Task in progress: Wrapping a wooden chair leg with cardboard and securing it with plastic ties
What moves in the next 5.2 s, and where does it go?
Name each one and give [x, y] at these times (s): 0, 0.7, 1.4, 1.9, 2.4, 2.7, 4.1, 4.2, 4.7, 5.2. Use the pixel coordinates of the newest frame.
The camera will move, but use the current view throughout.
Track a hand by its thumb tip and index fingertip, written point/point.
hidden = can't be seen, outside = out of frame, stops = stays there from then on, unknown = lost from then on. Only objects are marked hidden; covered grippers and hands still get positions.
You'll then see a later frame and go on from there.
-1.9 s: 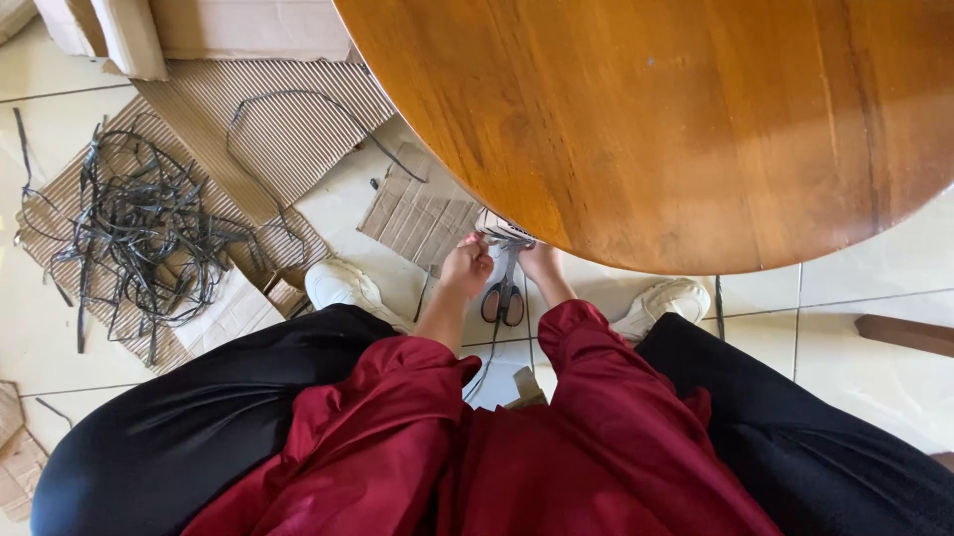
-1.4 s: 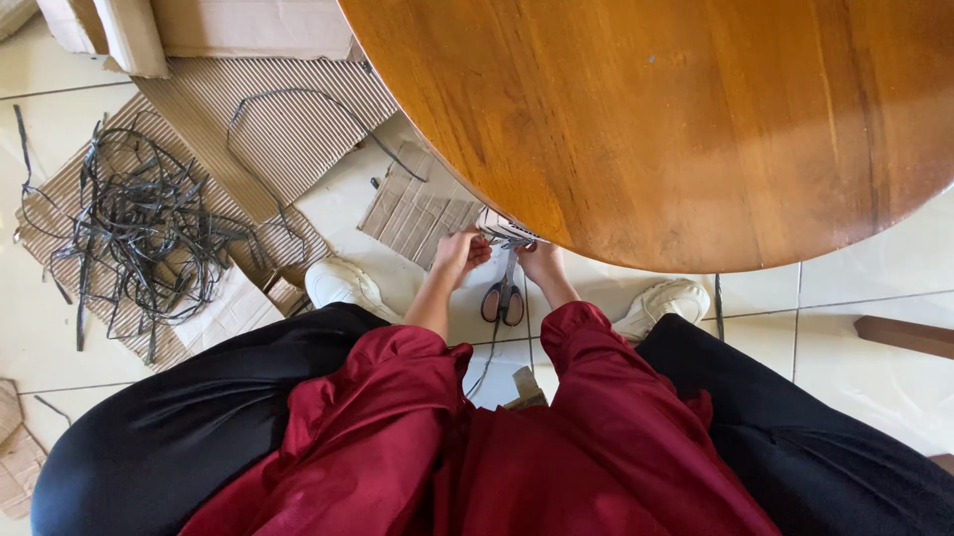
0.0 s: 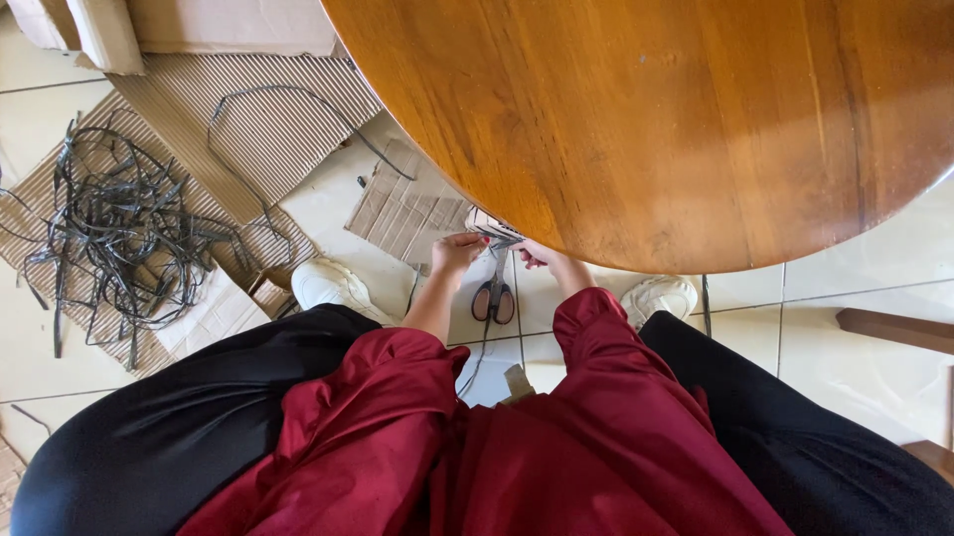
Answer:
left hand: [487, 241]/[480, 235] [489, 244]/[484, 239] [489, 243]/[486, 238] [489, 239]/[483, 239] [491, 243]/[485, 241] [490, 246]/[484, 243] [494, 244]/[493, 240] [492, 245]/[491, 244] [495, 253]/[490, 252] [492, 251]/[483, 238]
right hand: [508, 244]/[521, 256] [486, 267]/[489, 268] [489, 237]/[489, 240] [490, 241]/[491, 244] [491, 236]/[492, 235] [487, 236]/[496, 231] [501, 242]/[503, 243] [496, 240]/[503, 237] [494, 241]/[501, 245] [520, 248]/[522, 238]

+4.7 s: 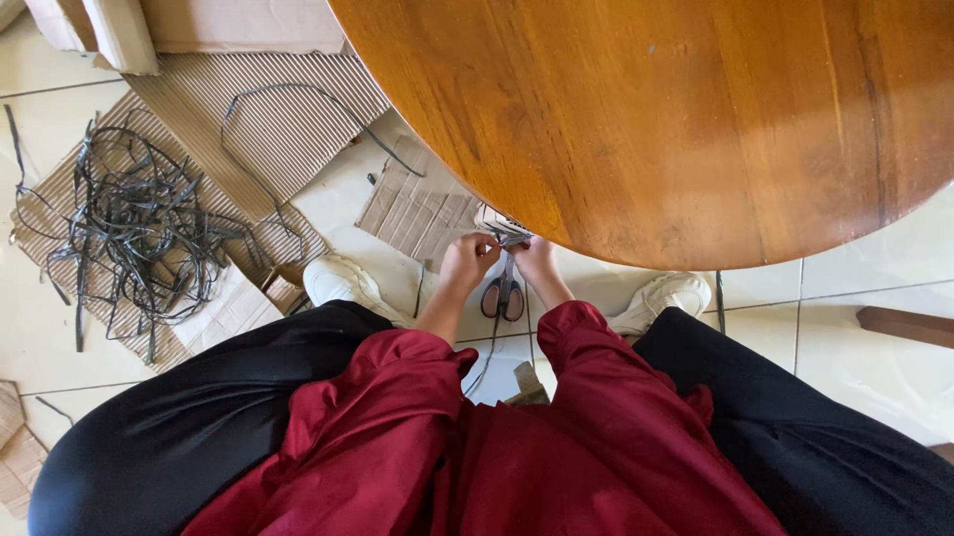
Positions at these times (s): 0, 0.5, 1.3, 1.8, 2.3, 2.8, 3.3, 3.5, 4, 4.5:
left hand: [499, 252]/[494, 251] [496, 250]/[487, 237] [489, 236]/[491, 239] [482, 232]/[484, 238] [478, 230]/[478, 236] [481, 232]/[483, 239] [477, 233]/[479, 242] [478, 230]/[477, 238] [475, 230]/[476, 240] [478, 231]/[476, 225]
right hand: [498, 240]/[506, 244] [525, 247]/[527, 237] [505, 243]/[510, 251] [513, 239]/[516, 248] [517, 232]/[523, 240] [489, 248]/[492, 257] [492, 249]/[488, 266] [487, 242]/[487, 237] [496, 229]/[501, 228] [516, 235]/[517, 252]

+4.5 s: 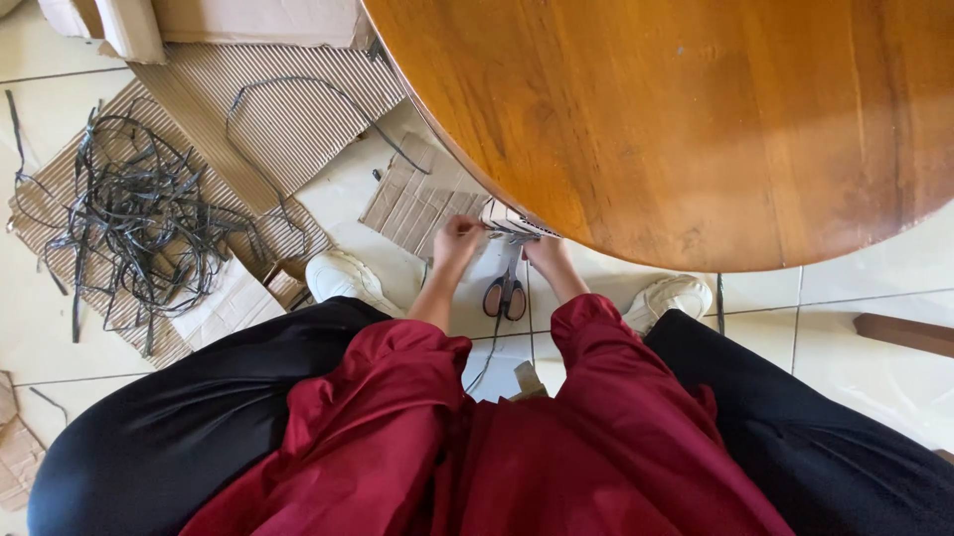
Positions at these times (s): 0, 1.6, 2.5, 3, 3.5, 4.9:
wooden chair with round seat: [671, 113] [671, 113] outside outside outside outside
black plastic tie: [507, 234] [413, 138] stops
left hand: [487, 232]/[484, 226] [413, 106]/[433, 97] [509, 108]/[458, 60] outside [524, 59]/[384, 23] [557, 99]/[451, 82]
right hand: [524, 237]/[523, 255] [593, 187]/[587, 189] [850, 150]/[796, 105] [736, 140]/[660, 92] [637, 133]/[583, 86] [548, 193]/[547, 203]

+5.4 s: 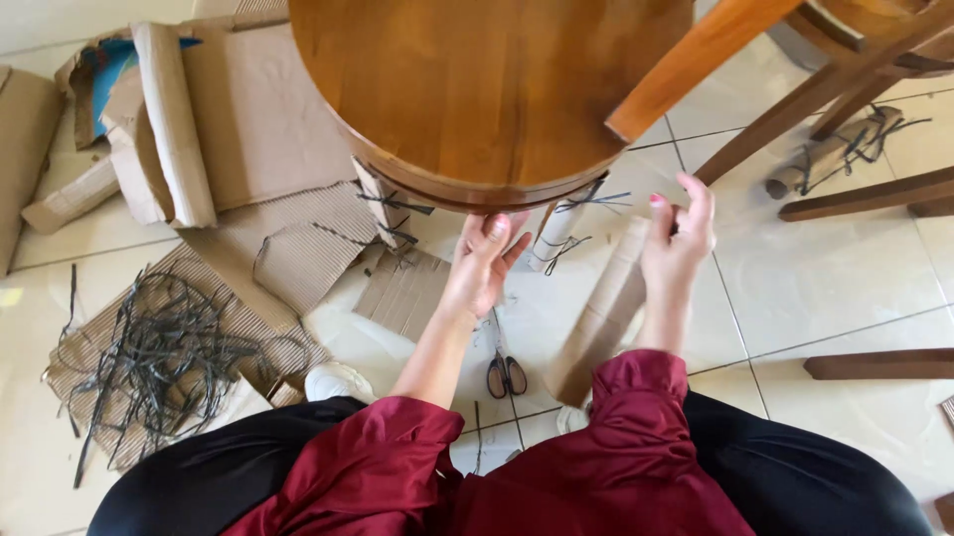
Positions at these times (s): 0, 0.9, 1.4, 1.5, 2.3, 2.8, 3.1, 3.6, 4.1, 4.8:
wooden chair with round seat: [492, 74] [413, 130] stops
folded cardboard sleeve: [599, 313] [548, 421] [573, 472] [582, 428] [641, 370] [646, 188] [658, 178] [600, 216] stops
left hand: [504, 223]/[491, 196] [324, 276]/[375, 259] outside/[514, 364] [574, 526]/[577, 371] [603, 422]/[576, 247] [584, 316]/[608, 220] [590, 309]/[636, 183] [560, 360]/[506, 208] [242, 425]/[217, 367] [286, 378]/[258, 373]
right hand: [658, 197]/[677, 173] [504, 283]/[541, 240] [712, 384]/[718, 316] [727, 375]/[741, 339] [641, 455]/[773, 353] [619, 297]/[672, 225] [627, 301]/[681, 205] [694, 405]/[736, 437] [217, 479]/[182, 471] [326, 423]/[310, 404]

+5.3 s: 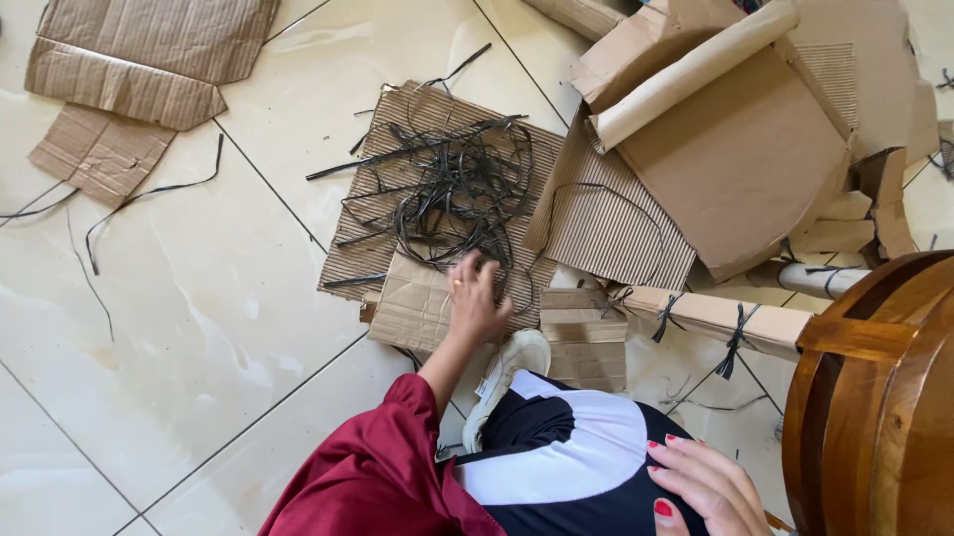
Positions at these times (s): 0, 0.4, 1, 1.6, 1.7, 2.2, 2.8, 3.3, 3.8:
black plastic tie: [510, 286] [523, 274] outside outside outside outside outside outside outside
left hand: [506, 298]/[492, 265] [505, 280]/[512, 277] outside unknown
right hand: [650, 504]/[653, 476] [671, 506]/[669, 484] outside outside outside outside outside outside outside

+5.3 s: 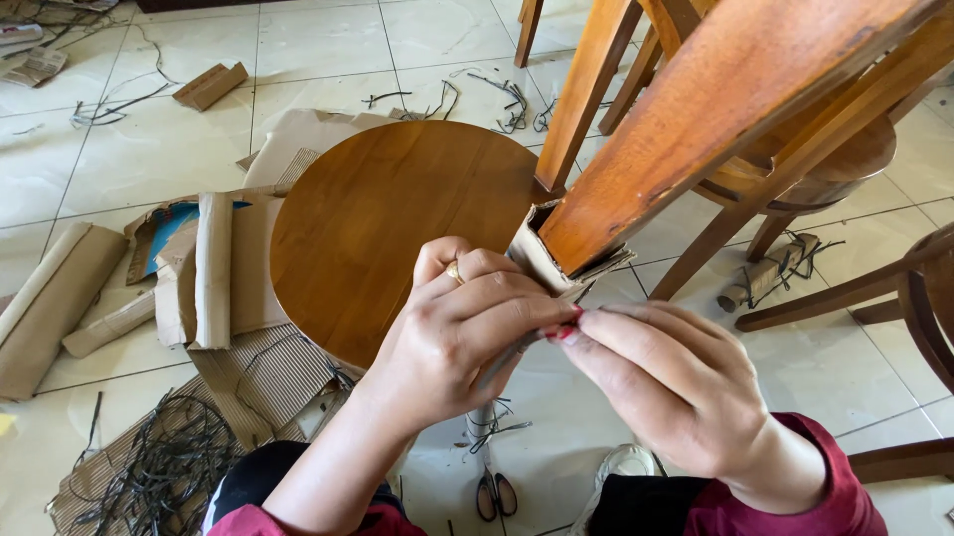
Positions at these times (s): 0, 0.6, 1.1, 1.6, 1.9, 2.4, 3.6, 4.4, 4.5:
black plastic tie: [566, 322] [540, 325] [551, 310] [551, 326] [520, 307] [537, 296] [579, 333] [537, 297] [537, 296]
left hand: [553, 326]/[570, 306] [520, 330]/[520, 256] [558, 347]/[548, 341] [518, 334]/[502, 333] [503, 284]/[480, 285] [516, 310]/[498, 269] [549, 308]/[546, 323] [532, 312]/[526, 272] [519, 318]/[521, 256]
right hand: [570, 345]/[579, 333] [583, 327]/[565, 322] [585, 341]/[573, 335] [564, 377]/[589, 371] [579, 377]/[587, 375] [585, 334]/[597, 323] [531, 381]/[548, 374] [560, 337]/[556, 321] [555, 332]/[555, 316]

